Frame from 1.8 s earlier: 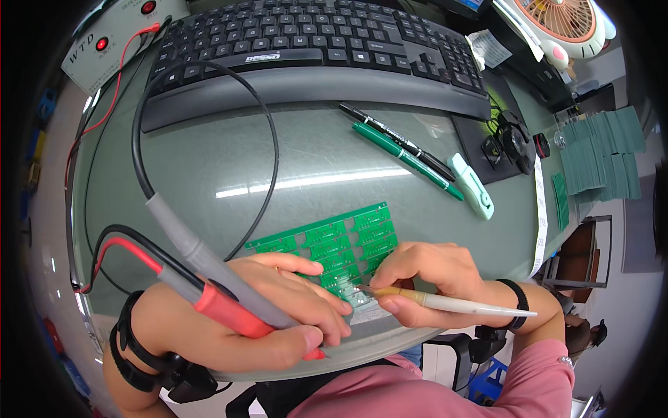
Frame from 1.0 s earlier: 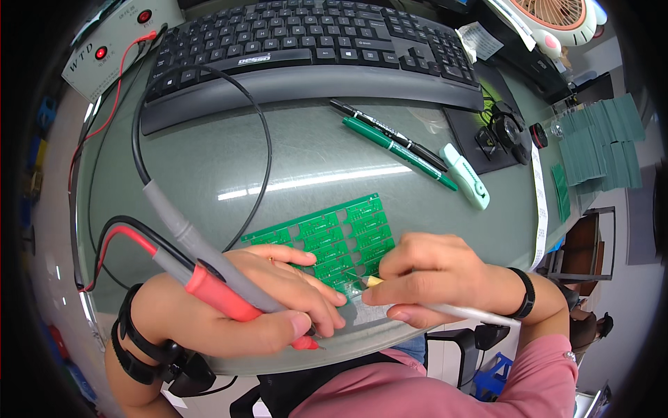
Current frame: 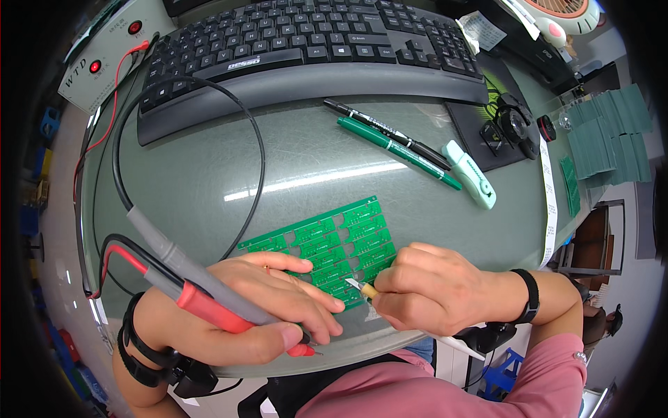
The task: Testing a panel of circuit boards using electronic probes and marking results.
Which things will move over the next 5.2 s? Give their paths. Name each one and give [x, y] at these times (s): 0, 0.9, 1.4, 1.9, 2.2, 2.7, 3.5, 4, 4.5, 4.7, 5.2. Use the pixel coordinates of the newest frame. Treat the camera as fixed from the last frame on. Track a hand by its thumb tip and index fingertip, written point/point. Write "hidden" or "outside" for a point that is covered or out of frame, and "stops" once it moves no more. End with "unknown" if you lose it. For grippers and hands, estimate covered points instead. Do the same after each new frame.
red test probe: [221, 313] [198, 275] [163, 222] [163, 221] [161, 222] [152, 233] [188, 256] [192, 296] [213, 232] stops
grey test probe: [205, 280] [234, 193] [166, 168] [149, 185] [149, 185] [133, 195] [179, 188] [183, 226] [232, 179] [232, 176] [234, 173]
white and yellow craft knife: [414, 321] [448, 254] [501, 169] [493, 167] [491, 169] [531, 157] [477, 219] [444, 277] [419, 285] [414, 291] [414, 295]
green marker pen: [401, 152] [401, 152] [401, 152] [401, 152] [401, 152] [401, 152] [410, 178] [421, 242] [433, 266] [426, 275] [423, 285]
left hand: [293, 336]/[326, 344] [282, 274]/[307, 267] [184, 171]/[193, 171] [177, 163]/[179, 178] [172, 163]/[176, 178] [158, 176]/[195, 191] [256, 218]/[303, 238] [290, 299]/[276, 339] [283, 223]/[255, 285] stops
right hand: [390, 311]/[390, 301] [336, 219]/[313, 211] [447, 117]/[416, 136] [439, 118]/[413, 131] [434, 119]/[408, 132] [475, 93]/[459, 102] [387, 233]/[381, 170] [329, 294]/[346, 255] [359, 298]/[383, 282] [355, 297]/[380, 284] [354, 299]/[380, 287]

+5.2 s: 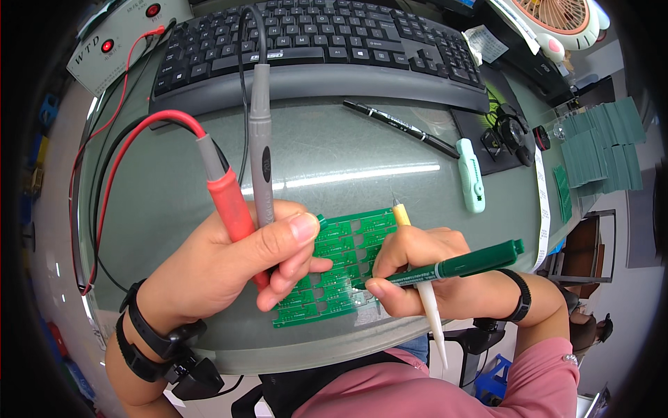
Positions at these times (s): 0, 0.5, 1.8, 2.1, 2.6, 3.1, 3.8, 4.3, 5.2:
green circuit board panel: [336, 270] [336, 270] [336, 270] [336, 270] [336, 270] [340, 373] [296, 274] [295, 294] [295, 294]
red test probe: [235, 214] [235, 214] [224, 246] [229, 215] [207, 126] [116, 128] [165, 207] [236, 236] [241, 248]
grey test probe: [262, 157] [262, 155] [245, 184] [231, 137] [203, 92] [104, 109] [171, 150] [426, 230] [411, 236]
white and yellow craft knife: [425, 285] [425, 285] [465, 245] [428, 195] [365, 217] [355, 394] [372, 300] [475, 240] [420, 258]
green marker pen: [440, 270] [442, 269] [431, 183] [404, 136] [365, 159] stops
left hand: [308, 205]/[277, 271] [308, 205]/[277, 271] [306, 254]/[287, 296] [298, 201]/[313, 241] [228, 102]/[250, 102] [101, 91]/[147, 83] [173, 116]/[209, 222] [311, 274]/[303, 262] [299, 282]/[275, 240]
right hand: [367, 290]/[392, 278] [367, 290]/[392, 279] [376, 225]/[385, 212] [355, 154]/[355, 174] [331, 222]/[340, 183] [339, 380]/[330, 386] [345, 317]/[354, 288] [381, 222]/[385, 216] [356, 266]/[380, 253]

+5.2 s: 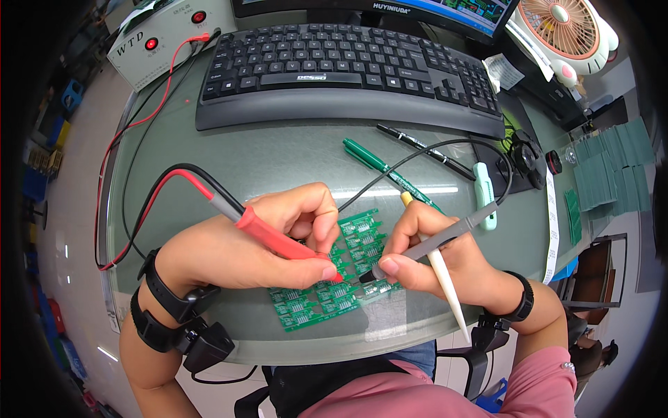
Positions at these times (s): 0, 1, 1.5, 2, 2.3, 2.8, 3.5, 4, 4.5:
green circuit board panel: [334, 284] [334, 284] [320, 267] [356, 253] [382, 242] [334, 274] [334, 274] [338, 276] [337, 266]
red test probe: [282, 243] [280, 245] [212, 133] [207, 154] [245, 238] [217, 214] [188, 166] [207, 234] [248, 334]
grey test probe: [430, 245] [430, 232] [196, 106] [191, 119] [233, 184] [203, 172] [180, 139] [192, 198] [261, 298]
white and yellow craft knife: [437, 263] [436, 259] [366, 334] [475, 350] [493, 274] [503, 207] [509, 194] [585, 192] [501, 205]
left hand: [331, 278]/[314, 239] [336, 277]/[340, 231] [256, 93]/[304, 122] [227, 110]/[296, 146] [281, 216]/[339, 259] [252, 181]/[299, 233] [187, 114]/[238, 174] [189, 170]/[290, 258] [309, 359]/[343, 364]
right hand: [382, 268]/[402, 259] [378, 264]/[394, 245] [346, 356]/[343, 323] [436, 330]/[449, 332] [455, 260]/[448, 245] [452, 178]/[443, 174] [475, 162]/[453, 171] [572, 130]/[544, 128] [494, 202]/[497, 178]

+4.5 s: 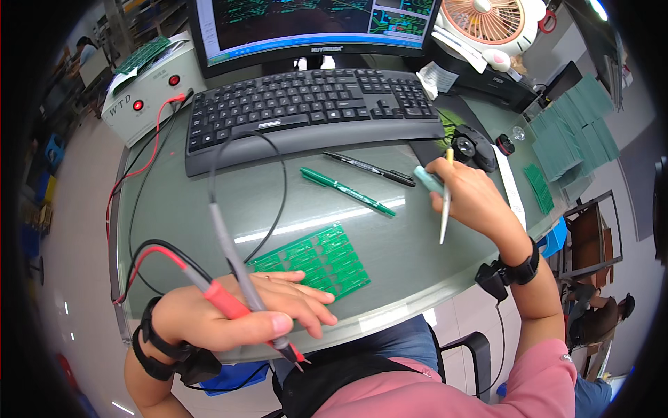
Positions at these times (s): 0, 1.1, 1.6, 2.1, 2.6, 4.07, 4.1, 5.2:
red test probe: [240, 313] [266, 324] [259, 321] [262, 324] [261, 326] [265, 286] stops
grey test probe: [247, 285] [282, 303] [269, 302] [273, 305] [275, 305] [216, 216] stops
white and yellow craft knife: [447, 194] [369, 280] [365, 278] [359, 283] [362, 278] [425, 210] [426, 210] [416, 182]
mint green eraser pen: [431, 182] [341, 288] [336, 289] [330, 298] [336, 296] [368, 229] [368, 229] [392, 170]
left hand: [285, 325]/[318, 336] [295, 341]/[325, 334] [294, 338]/[324, 331] [299, 339]/[331, 329] [296, 342]/[329, 326] [346, 233]/[341, 223] [347, 232]/[342, 223] [297, 219]/[297, 251]
right hand: [440, 193]/[438, 172] [366, 287]/[339, 275] [361, 287]/[337, 271] [360, 296]/[331, 278] [358, 291]/[332, 277] [371, 203]/[348, 227] [373, 202]/[349, 226] [400, 177]/[406, 165]

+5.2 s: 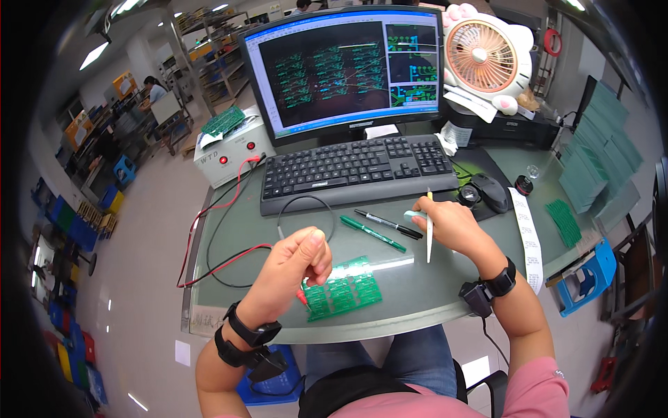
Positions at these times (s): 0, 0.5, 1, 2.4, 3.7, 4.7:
green circuit board panel: [340, 289] [340, 289] [340, 289] [437, 321] [561, 222] [561, 222]
white and yellow craft knife: [429, 225] [443, 276] [499, 304] [497, 331] [489, 180] [489, 180]
white printed paper strip: [529, 238] [529, 238] [529, 238] [529, 238] [522, 229] [520, 259]
left hand: [318, 235]/[319, 256] [402, 258]/[414, 265] [450, 304]/[459, 305] [434, 343]/[452, 331] [516, 290]/[522, 283] [516, 263]/[515, 253]
right hand: [416, 221]/[423, 212] [411, 277]/[419, 257] [489, 279]/[494, 273] [476, 351]/[488, 295] [502, 170]/[512, 173] [520, 251]/[521, 242]

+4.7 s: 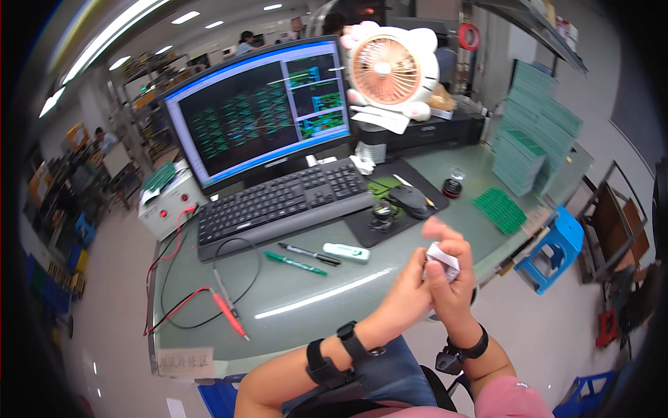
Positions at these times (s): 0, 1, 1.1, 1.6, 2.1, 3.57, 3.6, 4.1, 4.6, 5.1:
white printed paper strip: [443, 261] [415, 298] [450, 277] [537, 294] hidden hidden hidden hidden hidden hidden
blue plastic bin: [219, 400] [219, 400] [219, 400] [219, 400] [219, 400] [219, 400] [219, 400] [219, 400] [229, 402] [242, 404]
left hand: [441, 265]/[441, 255] [415, 308]/[439, 289] [429, 364]/[444, 325] [295, 357]/[322, 355] [293, 358]/[311, 355] outside outside outside [288, 407]/[285, 409] outside
right hand: [436, 253]/[436, 244] [428, 287]/[418, 276] [458, 258]/[448, 258] [549, 278]/[539, 279] [506, 279]/[496, 284] [258, 349]/[236, 340] [257, 361]/[232, 351] [262, 341]/[249, 327] [232, 378]/[185, 361] [231, 365]/[187, 355]

